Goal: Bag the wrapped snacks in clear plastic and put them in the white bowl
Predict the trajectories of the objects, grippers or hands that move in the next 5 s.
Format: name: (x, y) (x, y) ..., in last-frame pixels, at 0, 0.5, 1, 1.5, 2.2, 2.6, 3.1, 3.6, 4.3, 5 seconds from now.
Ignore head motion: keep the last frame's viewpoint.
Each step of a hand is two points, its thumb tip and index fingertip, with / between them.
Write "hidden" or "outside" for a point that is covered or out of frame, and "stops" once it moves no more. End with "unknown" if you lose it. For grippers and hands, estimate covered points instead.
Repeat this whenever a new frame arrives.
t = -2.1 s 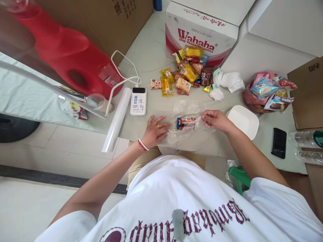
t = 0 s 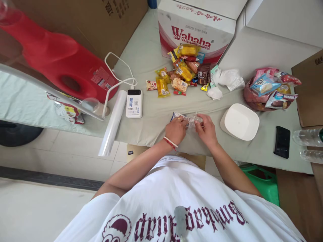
blue snack packet: (177, 118) (186, 118) (198, 119) (233, 121) (236, 112) stops
dark red-brown snack packet: (186, 121) (185, 119) (196, 124) (227, 122) (231, 117) stops
clear plastic sheet: (190, 120) (186, 119) (199, 120) (234, 121) (235, 113) stops
red bag of snacks: (270, 89) (270, 89) (270, 89) (270, 89) (270, 87) (272, 90) (284, 86) (297, 82) stops
white bowl: (240, 122) (240, 122) (240, 122) (240, 122) (240, 122) (240, 122) (240, 122) (240, 122) (240, 107) (240, 109)
clear plastic sheet: (215, 93) (215, 93) (215, 93) (215, 93) (215, 93) (215, 93) (215, 93) (215, 93) (215, 93) (199, 107)
left hand: (185, 124)/(188, 124) (185, 120)/(178, 109) (193, 137)/(193, 115) (165, 132)/(164, 123) (165, 131)/(169, 130) (166, 132)/(169, 131) (166, 132)/(169, 131) (166, 132)/(169, 130) (166, 133)/(170, 131) (186, 121)/(184, 119)
right hand: (195, 121)/(195, 114) (190, 121)/(187, 120) (196, 121)/(194, 120) (238, 120)/(234, 119) (251, 103)/(252, 99) (255, 106)/(258, 104) unknown

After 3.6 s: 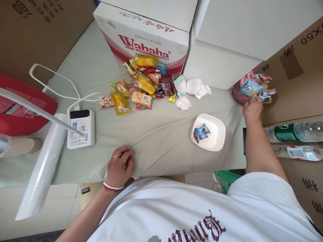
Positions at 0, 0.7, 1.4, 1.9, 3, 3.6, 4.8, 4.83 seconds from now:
white bowl: (208, 132) (208, 119) stops
clear plastic sheet: (183, 103) (183, 103) (163, 125) (148, 137) (143, 141) (145, 137) (141, 142) (139, 140)
crumpled clear plastic piece: hidden hidden (165, 122) (179, 121) (162, 110) stops
left hand: (131, 158)/(135, 154) (131, 159)/(136, 155) (148, 145)/(147, 142) (143, 140)/(144, 139) (145, 146)/(146, 146) (134, 143)/(134, 145) (137, 142)/(138, 143) (135, 140)/(137, 141)
right hand: (246, 104)/(250, 99) (210, 120)/(207, 117) (168, 126)/(169, 126) (179, 123)/(180, 122) (147, 147)/(150, 142) (154, 148)/(160, 135) (151, 144)/(155, 144) (153, 144)/(157, 144)

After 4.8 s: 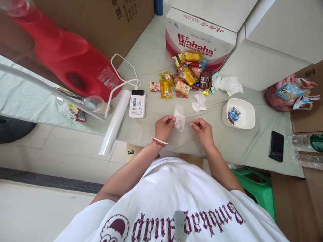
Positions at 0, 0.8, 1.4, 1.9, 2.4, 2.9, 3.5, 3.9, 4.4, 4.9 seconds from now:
clear plastic sheet: (179, 119) (188, 121) (196, 121) (185, 113) (175, 127) (177, 123) (175, 127) (179, 127) (176, 127) (184, 131)
left hand: (177, 118)/(176, 120) (174, 118)/(174, 120) (192, 119)/(188, 122) (182, 119)/(182, 119) (166, 116)/(162, 112) (179, 120)/(173, 125) (162, 128)/(156, 127) (160, 129)/(162, 127) (150, 120)/(151, 118) (171, 120)/(170, 111)
right hand: (190, 124)/(192, 125) (195, 126)/(198, 128) (203, 122)/(205, 116) (190, 117)/(190, 121) (191, 120)/(192, 123) (188, 122)/(188, 125) (199, 116)/(198, 119) (191, 107)/(191, 110) (196, 115)/(197, 119) (204, 118)/(204, 125)

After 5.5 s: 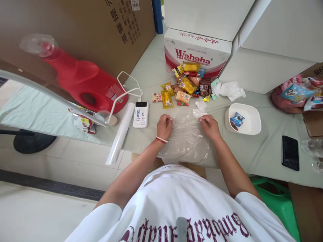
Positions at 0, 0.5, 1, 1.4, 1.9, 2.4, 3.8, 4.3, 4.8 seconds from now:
clear plastic sheet: (186, 138) (188, 137) (185, 140) (185, 140) (185, 140) (185, 140) (182, 138) (183, 131) (184, 132)
pale orange cracker packet: (183, 97) (183, 97) (186, 108) (181, 132) stops
cream and red snack packet: (157, 97) (157, 97) (157, 97) (157, 97) (153, 91) (181, 131) stops
left hand: (171, 119)/(171, 120) (170, 127)/(172, 121) (174, 136)/(175, 126) (167, 133)/(169, 123) (166, 133)/(168, 123) (163, 135)/(166, 125) (159, 146)/(161, 146) (162, 125)/(160, 125) (159, 128)/(159, 122)
right hand: (200, 120)/(198, 121) (199, 106)/(199, 105) (184, 117)/(187, 106) (179, 133)/(180, 121) (150, 93)/(154, 90) (181, 137)/(180, 129) (201, 146)/(198, 146) (205, 125)/(204, 126) (177, 117)/(174, 117)

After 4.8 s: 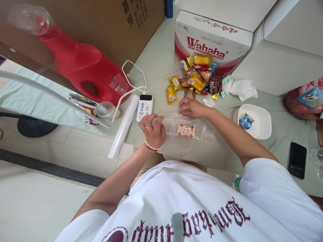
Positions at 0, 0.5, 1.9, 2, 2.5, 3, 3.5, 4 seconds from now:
clear plastic sheet: (188, 129) (190, 126) (196, 133) (197, 131) (197, 132) (199, 132) (196, 131) (196, 131)
left hand: (163, 124)/(164, 119) (181, 129)/(186, 126) (186, 129)/(190, 131) (188, 130)/(190, 131) stops
right hand: (182, 114)/(179, 114) (180, 107)/(181, 109) (182, 146)/(177, 144) (189, 142)/(185, 141) (205, 131)/(207, 133) (224, 132)/(224, 135) (204, 138)/(205, 138) (205, 137)/(205, 132)

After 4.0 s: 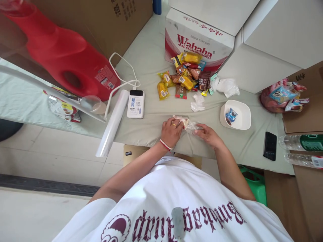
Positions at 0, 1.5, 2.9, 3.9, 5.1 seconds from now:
clear plastic sheet: (188, 125) (176, 121) (231, 110) stops
clear plastic sheet: (197, 107) (197, 107) (197, 107) (193, 125) (191, 127)
pale orange cracker packet: (183, 123) (176, 121) (231, 111) stops
cream and red snack packet: (184, 122) (177, 121) (230, 111) hidden hidden
left hand: (182, 126)/(184, 124) (173, 126)/(177, 119) (168, 139)/(168, 141) (192, 132)/(190, 128) (186, 126)/(181, 129)
right hand: (197, 129)/(197, 126) (181, 119)/(178, 120) (239, 108)/(237, 112) (193, 132)/(192, 132) (200, 126)/(200, 127)

